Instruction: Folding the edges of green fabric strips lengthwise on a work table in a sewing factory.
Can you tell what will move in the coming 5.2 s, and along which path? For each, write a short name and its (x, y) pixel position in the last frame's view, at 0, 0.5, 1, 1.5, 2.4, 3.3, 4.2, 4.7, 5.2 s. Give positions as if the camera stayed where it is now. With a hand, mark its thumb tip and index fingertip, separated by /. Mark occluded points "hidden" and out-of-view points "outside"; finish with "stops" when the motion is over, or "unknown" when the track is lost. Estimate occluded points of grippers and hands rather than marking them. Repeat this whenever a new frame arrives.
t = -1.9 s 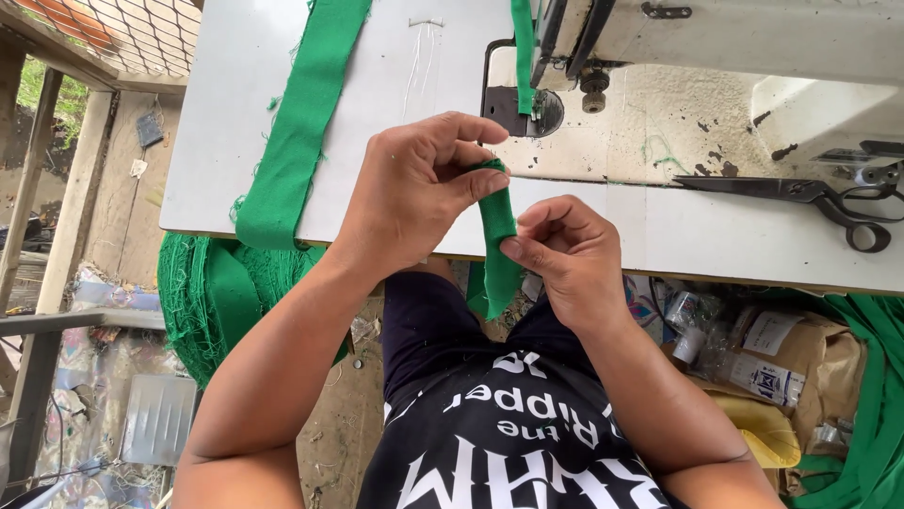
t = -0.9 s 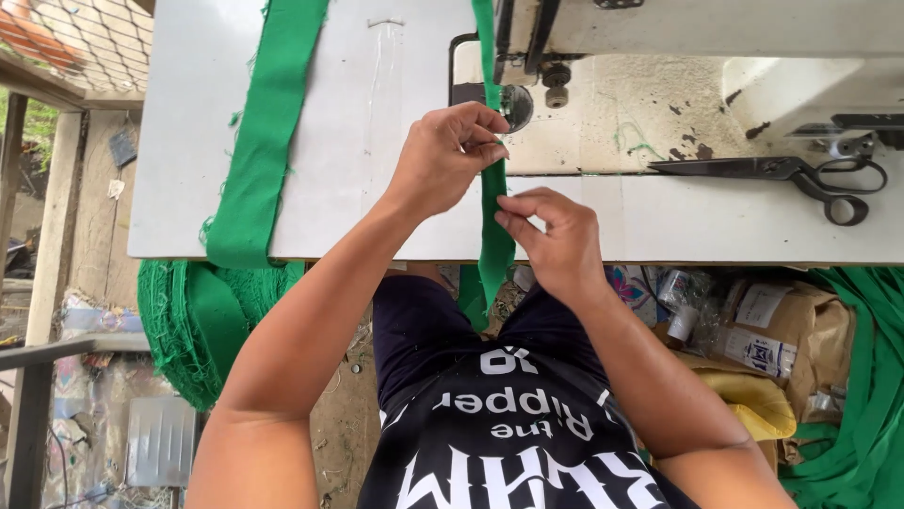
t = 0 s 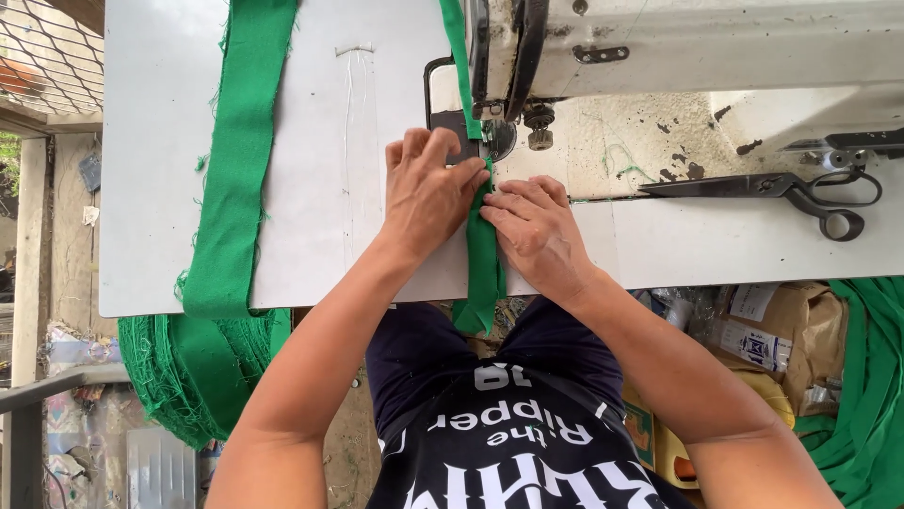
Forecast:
folded green fabric strip: (482, 247) (490, 243) (489, 245) (487, 237) (486, 247) (489, 319) (494, 324) (493, 325) (491, 314)
left hand: (482, 170)/(476, 170) (485, 166)/(480, 144) (482, 158)/(479, 138) (483, 150)/(482, 126) (470, 164)/(470, 158) (499, 417)/(474, 368) (486, 417)/(486, 417) (499, 422)/(495, 423) (456, 390)/(453, 393)
right hand: (491, 217)/(484, 213) (496, 198)/(486, 192) (492, 190)/(483, 181) (491, 176)/(479, 171) (521, 325)/(518, 291) (514, 402)/(507, 395) (509, 408)/(515, 416) (507, 411)/(517, 419) (498, 404)/(504, 407)

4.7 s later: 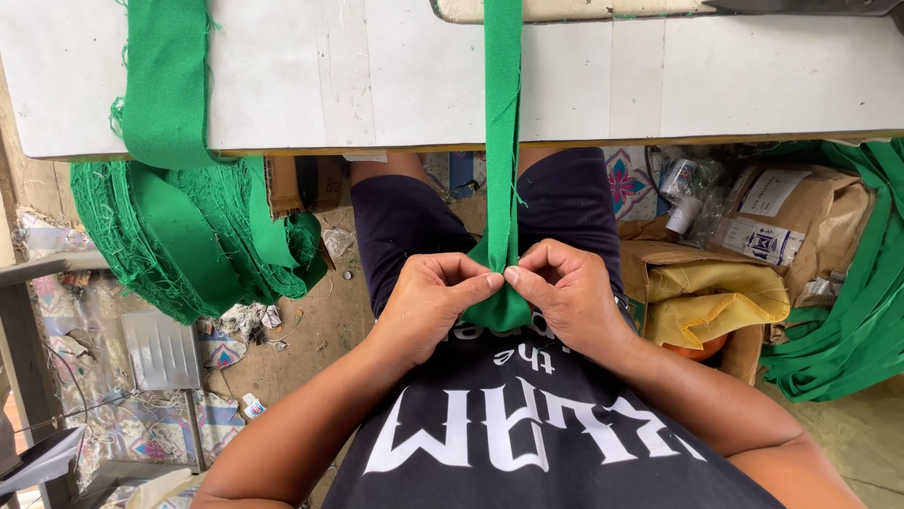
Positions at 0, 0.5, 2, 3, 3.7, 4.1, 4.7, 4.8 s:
folded green fabric strip: (501, 170) (498, 162) (496, 170) (488, 117) (484, 152) (480, 152) (510, 122) (511, 136)
left hand: (503, 277)/(497, 279) (453, 249)/(450, 253) (481, 280)/(478, 272) (471, 279)/(465, 296) (474, 285)/(474, 290) (477, 287)/(465, 295) (488, 275)/(481, 279) (446, 157)/(486, 147)
right hand: (511, 270)/(522, 279) (500, 265)/(507, 269) (501, 269)/(514, 271) (493, 285)/(494, 285) (485, 285)/(480, 277) (515, 293)/(472, 287) (521, 263)/(509, 262) (517, 260)/(505, 254)

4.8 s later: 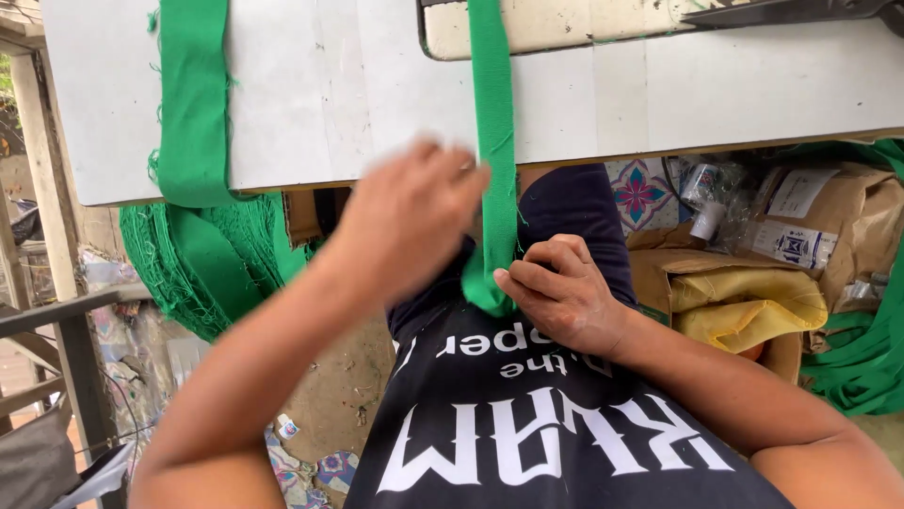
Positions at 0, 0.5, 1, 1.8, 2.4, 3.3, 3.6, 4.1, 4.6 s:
folded green fabric strip: (497, 163) (508, 157) (502, 155) (501, 163) (505, 117) (503, 118) (498, 118) (492, 141) (497, 128)
left hand: (436, 187)/(473, 175) (492, 116)/(495, 114) (477, 110)/(494, 115) (492, 142)/(483, 146) (511, 186)/(491, 197) (513, 191)/(497, 213) (515, 198)/(499, 214) (488, 91)/(482, 106) (478, 60)/(476, 79)
right hand: (511, 279)/(498, 274) (536, 276)/(519, 275) (521, 271)/(507, 276) (523, 277)/(517, 277) (531, 277)/(528, 280) (529, 249)/(506, 253) (516, 273)/(508, 279) (515, 270)/(506, 269) (514, 264)/(529, 269)

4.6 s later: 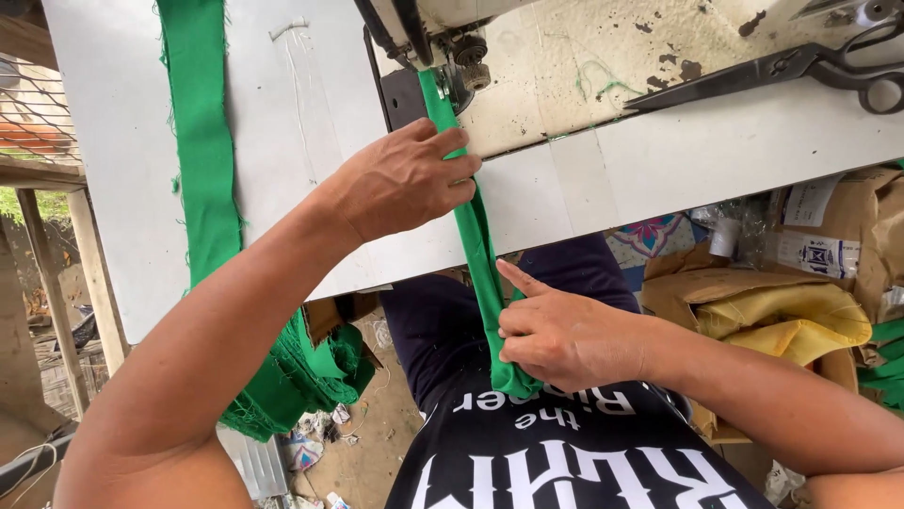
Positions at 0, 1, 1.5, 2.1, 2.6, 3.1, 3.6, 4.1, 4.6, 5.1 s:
folded green fabric strip: (475, 233) (473, 232) (467, 225) (468, 230) (462, 230) (460, 248) (454, 223) (464, 228) (457, 237) (470, 230)
left hand: (448, 177)/(449, 193) (461, 185)/(453, 187) (455, 184)/(466, 156) (438, 150)/(459, 151) (462, 166)/(454, 143) (473, 210)/(462, 175) (460, 170)/(453, 132) (472, 210)/(451, 175) (444, 165)/(443, 174) (476, 212)/(452, 198)
right hand: (512, 354)/(527, 357) (502, 372)/(518, 367) (503, 332)/(519, 356) (501, 345)/(521, 367) (491, 353)/(513, 371) (467, 346)/(491, 366) (462, 307)/(479, 319) (482, 315)/(477, 319) (488, 320)/(479, 326) (495, 325)/(487, 320)

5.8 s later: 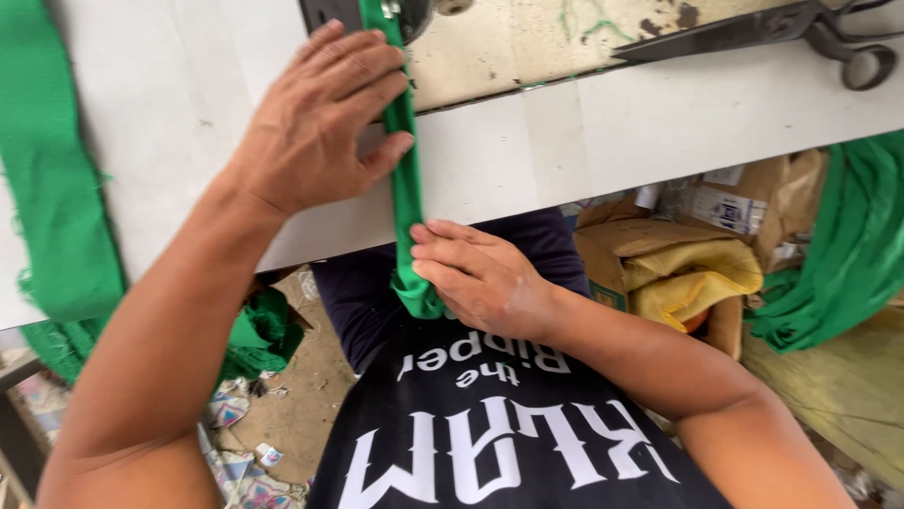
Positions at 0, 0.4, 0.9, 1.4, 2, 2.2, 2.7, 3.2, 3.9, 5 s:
folded green fabric strip: (405, 170) (399, 153) (416, 155) (410, 157) (402, 140) (399, 135) (405, 142) (401, 144) (398, 140) (406, 144)
left hand: (408, 136)/(411, 79) (402, 104)/(398, 60) (407, 134)/(409, 91) (417, 165)/(409, 130) (406, 113)/(396, 84) (386, 72)/(385, 44) (407, 107)/(398, 93) (395, 103)/(393, 100) (393, 103)/(368, 120) (334, 29)/(305, 38)
right hand: (426, 280)/(415, 263) (417, 244)/(406, 232) (451, 211)/(429, 203) (435, 230)/(421, 225) (422, 166)/(413, 171) (416, 129)/(407, 130) (414, 119)/(407, 120) (406, 132)/(397, 127) (400, 116)/(394, 116) (414, 273)/(465, 263)

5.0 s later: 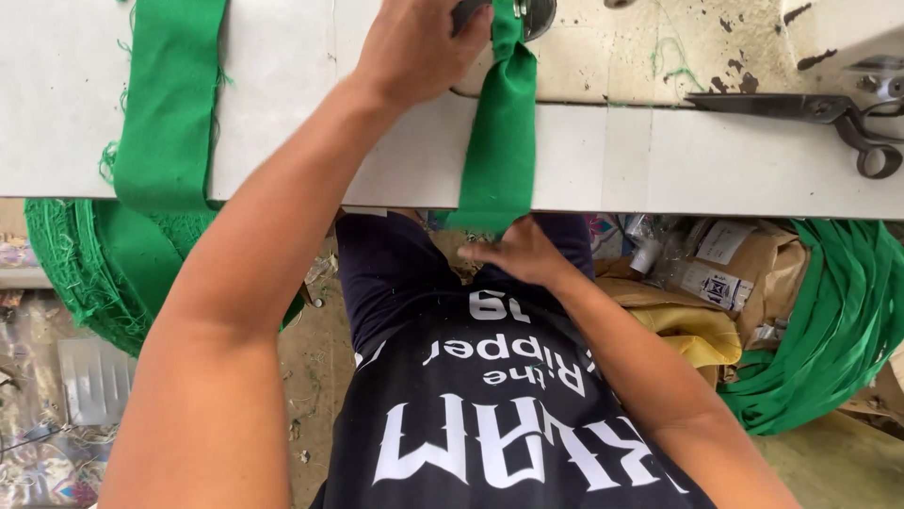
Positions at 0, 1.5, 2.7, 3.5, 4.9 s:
folded green fabric strip: (503, 127) (509, 251) (504, 254) (499, 246) (537, 247)
left hand: (479, 14)/(454, 13) (482, 310)/(491, 304) (493, 332)/(492, 351) (495, 355)/(476, 365) (528, 222)/(515, 229)
right hand: (461, 253)/(513, 254) (516, 316)/(517, 315) (503, 336)/(513, 337) (503, 364)/(492, 333) (542, 324)/(534, 324)

